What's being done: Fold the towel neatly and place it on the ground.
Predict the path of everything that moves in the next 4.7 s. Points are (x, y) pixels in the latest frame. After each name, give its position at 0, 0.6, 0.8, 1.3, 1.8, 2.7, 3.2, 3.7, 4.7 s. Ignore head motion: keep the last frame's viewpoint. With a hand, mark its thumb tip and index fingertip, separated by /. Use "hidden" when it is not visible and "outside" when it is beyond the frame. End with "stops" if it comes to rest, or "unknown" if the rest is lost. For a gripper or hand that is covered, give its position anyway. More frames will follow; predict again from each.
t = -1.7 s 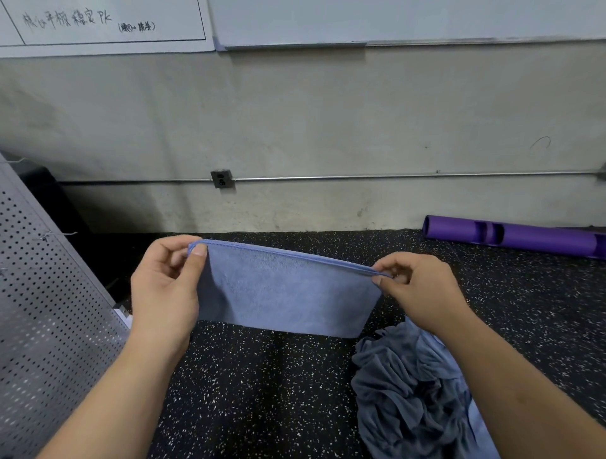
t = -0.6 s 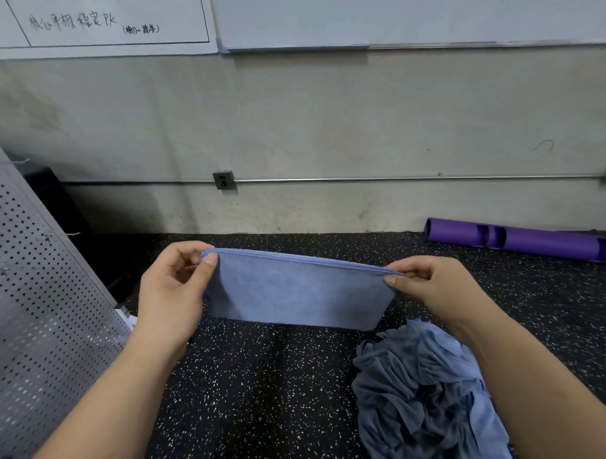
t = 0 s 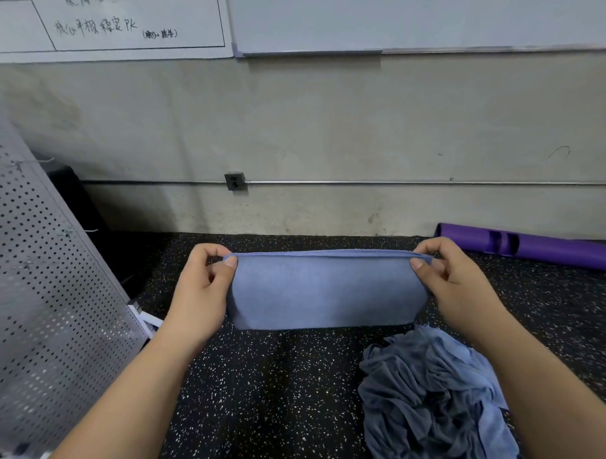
blue towel: (325, 290) (330, 305) (327, 298) (322, 308) (330, 311) (327, 293) (330, 285) (343, 322) (328, 331)
left hand: (232, 258)/(232, 257) (244, 279)/(247, 267) (247, 281)/(252, 261) (246, 306)/(254, 275) (248, 317)/(258, 287) (240, 280)/(249, 288) (235, 268)/(243, 281) (298, 309)/(291, 287) (319, 288)/(318, 278)
right hand: (415, 260)/(415, 259) (412, 266)/(401, 262) (402, 271)/(390, 258) (397, 293)/(388, 274) (403, 313)/(392, 279) (405, 279)/(400, 280) (409, 259)/(401, 268) (346, 282)/(345, 273) (344, 286)/(339, 267)

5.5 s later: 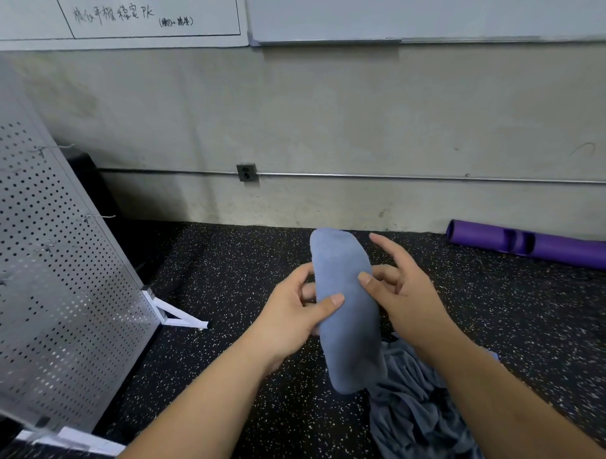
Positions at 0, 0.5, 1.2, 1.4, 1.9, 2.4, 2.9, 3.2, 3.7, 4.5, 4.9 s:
blue towel: (347, 310) (352, 324) (345, 327) (344, 321) (342, 319) (347, 306) (333, 289) (330, 286) (322, 287) (323, 294) (292, 286)
left hand: (340, 295)/(335, 271) (338, 307)/(320, 249) (332, 316)/(327, 271) (333, 316)/(330, 276) (328, 302)/(329, 278) (333, 306)/(329, 293) (340, 308)/(314, 259) (329, 292)/(300, 242) (307, 271)/(301, 256) (317, 284)/(309, 260) (276, 301)/(278, 250)
right hand: (363, 275)/(372, 236) (358, 291)/(353, 268) (355, 311)/(351, 270) (358, 314)/(352, 271) (352, 304)/(348, 280) (366, 272)/(358, 269) (346, 296)/(359, 264) (339, 295)/(352, 269) (333, 299)/(340, 270) (341, 305)/(332, 293) (309, 280)/(320, 252)

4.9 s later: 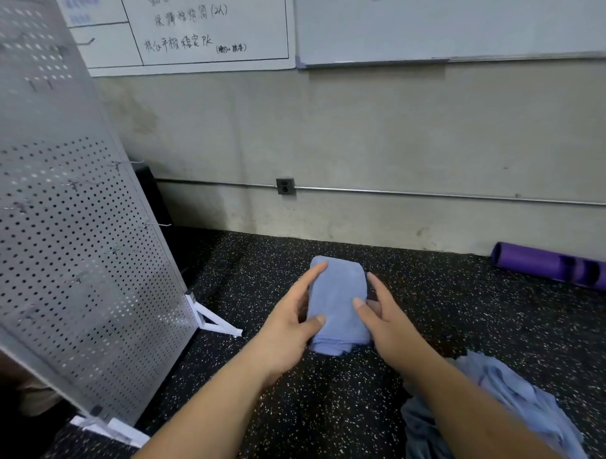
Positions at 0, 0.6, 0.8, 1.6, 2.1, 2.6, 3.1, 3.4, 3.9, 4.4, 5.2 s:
blue towel: (338, 305) (236, 356) (224, 385) (181, 431) (177, 429) stops
blue towel: hidden hidden hidden hidden hidden hidden hidden hidden (493, 389) (489, 388) (534, 387)
left hand: (323, 318)/(327, 268) (229, 378)/(215, 334) (221, 399)/(204, 366) (188, 451)/(166, 425) (185, 451)/(165, 433) (221, 388)/(203, 369) (365, 384)/(349, 338) (446, 400)/(431, 348) (486, 410)/(469, 366) (485, 414)/(461, 370) (521, 391)/(501, 348)
right hand: (355, 300)/(366, 272) (237, 362)/(239, 327) (227, 390)/(223, 361) (194, 423)/(182, 410) (186, 434)/(181, 407) (236, 391)/(240, 363) (378, 394)/(383, 362) (477, 420)/(479, 389) (510, 419)/(508, 391) (511, 415)/(505, 401) (551, 348)/(545, 334)

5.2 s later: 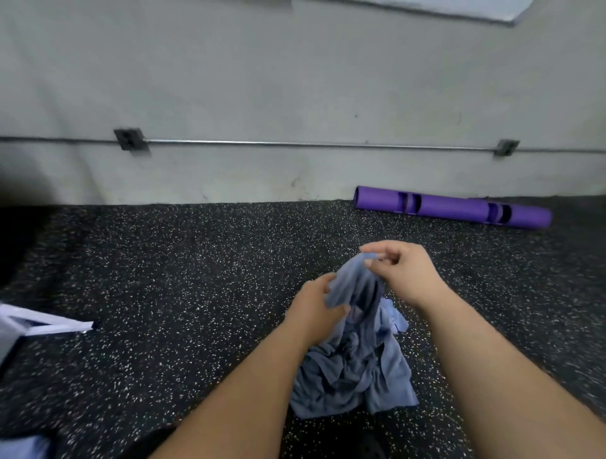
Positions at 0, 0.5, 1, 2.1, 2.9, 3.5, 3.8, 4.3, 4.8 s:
blue towel: (358, 298) (291, 371) (154, 342) (171, 297) (172, 307) (205, 285) (196, 284) (185, 277) (179, 292)
left hand: (348, 304)/(337, 272) (286, 288)/(278, 307) (137, 282)/(148, 279) (175, 275)/(168, 272) (166, 267)/(177, 245) (181, 280)/(175, 261) (186, 275)/(179, 280) (144, 237)/(150, 253) (155, 253)/(154, 247)
right hand: (369, 262)/(364, 252) (298, 302)/(297, 253) (175, 320)/(174, 281) (189, 224)/(189, 223) (184, 275)/(174, 238) (211, 244)/(218, 228) (213, 234)/(220, 222) (199, 244)/(210, 230) (189, 249)/(199, 238)

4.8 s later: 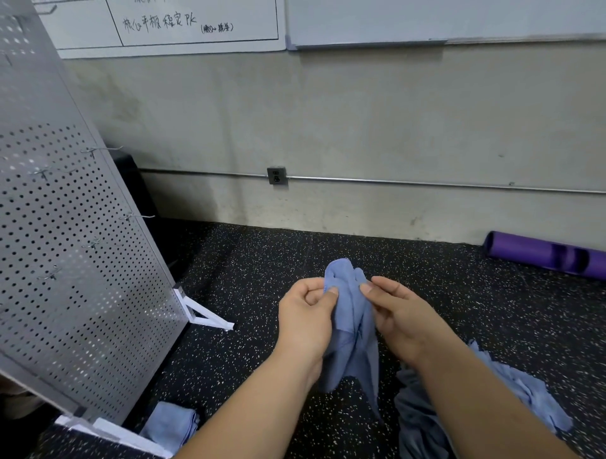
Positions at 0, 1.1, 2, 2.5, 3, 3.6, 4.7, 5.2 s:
blue towel: (349, 328) (366, 326) (353, 341) (341, 347) (349, 349) (334, 361) (334, 363) (349, 336)
left hand: (333, 290)/(332, 284) (360, 292)/(356, 289) (332, 306)/(342, 287) (336, 300)/(333, 281) (345, 298)/(343, 281) (344, 283)/(343, 275) (335, 281)/(338, 282) (339, 288)/(348, 279)
right hand: (361, 291)/(367, 281) (384, 270)/(386, 257) (366, 279)/(363, 278) (347, 301)/(344, 293) (353, 294)/(349, 287) (355, 294)/(352, 283) (342, 299)/(342, 289) (353, 296)/(348, 290)

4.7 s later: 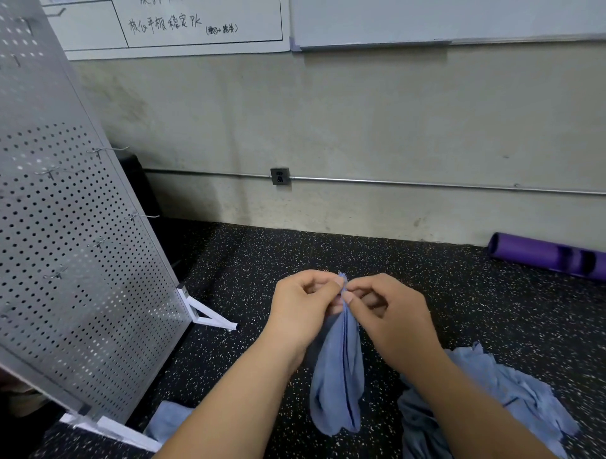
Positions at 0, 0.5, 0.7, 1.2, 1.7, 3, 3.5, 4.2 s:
blue towel: (338, 364) (354, 337) (350, 345) (328, 322) (329, 315) (357, 313) (357, 308) (353, 303)
left hand: (340, 281)/(343, 282) (343, 289)/(352, 280) (334, 273)/(336, 271) (267, 253)/(270, 251) (253, 251)/(256, 250) (276, 257)/(277, 257) (281, 256)/(281, 257) (274, 252)/(274, 258)
right hand: (347, 300)/(346, 290) (357, 297)/(352, 291) (355, 311)/(355, 295) (366, 317)/(374, 304) (403, 292)/(412, 288) (450, 266)/(450, 260) (451, 266)/(455, 265) (444, 264)/(449, 269)

